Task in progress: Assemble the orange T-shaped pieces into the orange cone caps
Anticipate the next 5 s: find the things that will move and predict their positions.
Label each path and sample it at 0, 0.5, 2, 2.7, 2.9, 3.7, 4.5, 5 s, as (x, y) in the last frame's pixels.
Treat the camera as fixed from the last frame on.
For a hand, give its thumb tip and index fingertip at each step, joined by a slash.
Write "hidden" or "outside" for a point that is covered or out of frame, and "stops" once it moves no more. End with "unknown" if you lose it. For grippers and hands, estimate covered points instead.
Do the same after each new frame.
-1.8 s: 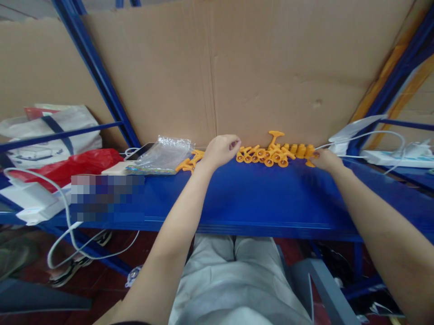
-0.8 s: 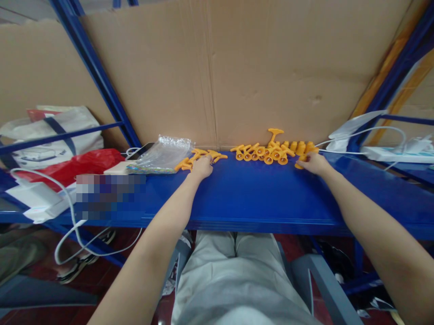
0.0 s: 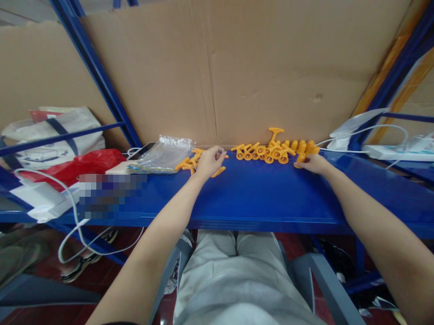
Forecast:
orange cone cap: (300, 161) (300, 159) (255, 156) (254, 156) (252, 157) stops
orange T-shaped corkscrew piece: (217, 170) (222, 169) (230, 161) (233, 158) stops
left hand: (224, 152)/(222, 156) (229, 167)/(222, 170) (231, 161)/(234, 161) (236, 157)/(240, 156) (237, 159)/(241, 159) (233, 156)/(235, 155) stops
right hand: (295, 164)/(300, 166) (294, 163)/(300, 162) (254, 159)/(248, 153) (249, 159)/(243, 154) (247, 161)/(242, 155) (248, 154)/(251, 159) (253, 152)/(251, 153) (252, 146)/(253, 158)

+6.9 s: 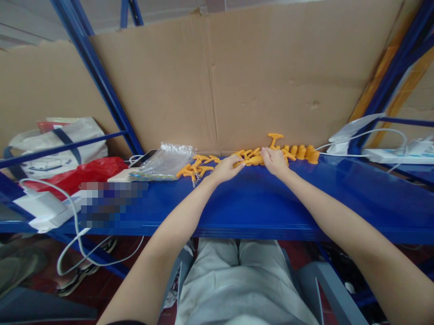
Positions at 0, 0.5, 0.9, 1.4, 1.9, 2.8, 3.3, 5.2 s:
orange cone cap: (256, 160) (256, 161) (253, 158) (251, 158) (269, 146) (259, 154) stops
orange T-shaped corkscrew piece: (239, 163) (242, 162) (239, 162) (237, 161) (255, 142) (251, 150) stops
orange T-shaped corkscrew piece: (214, 159) (214, 159) (214, 159) (214, 159) (214, 159) (224, 165) (226, 175) (232, 171)
left hand: (245, 163)/(245, 164) (244, 164)/(245, 162) (240, 161)/(241, 163) (237, 162)/(240, 161) (217, 169)/(218, 164) (216, 160)/(219, 158) (220, 158)/(221, 152) (238, 172)/(232, 175)
right hand: (259, 149)/(261, 159) (258, 153)/(260, 161) (251, 154)/(256, 158) (251, 156)/(256, 155) (262, 149)/(265, 142) (256, 154)/(255, 151) (303, 143)/(303, 135) (297, 159)/(299, 156)

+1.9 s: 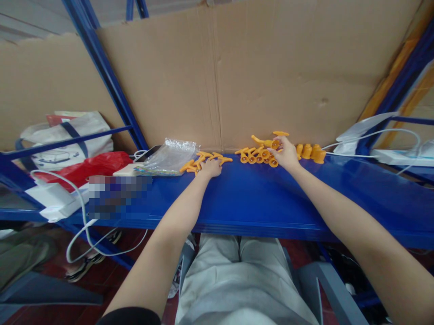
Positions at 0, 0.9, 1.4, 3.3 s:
orange cone cap: (274, 144) (263, 152) stops
orange T-shaped corkscrew piece: (260, 140) (255, 148) stops
orange T-shaped corkscrew piece: (224, 160) (228, 162) (229, 173) (236, 169)
left hand: (220, 166)/(221, 162) (219, 157)/(222, 155) (223, 155)/(225, 149) (241, 170)/(235, 172)
right hand: (267, 148)/(270, 140) (260, 153)/(258, 149) (308, 142)/(309, 134) (302, 158)/(304, 155)

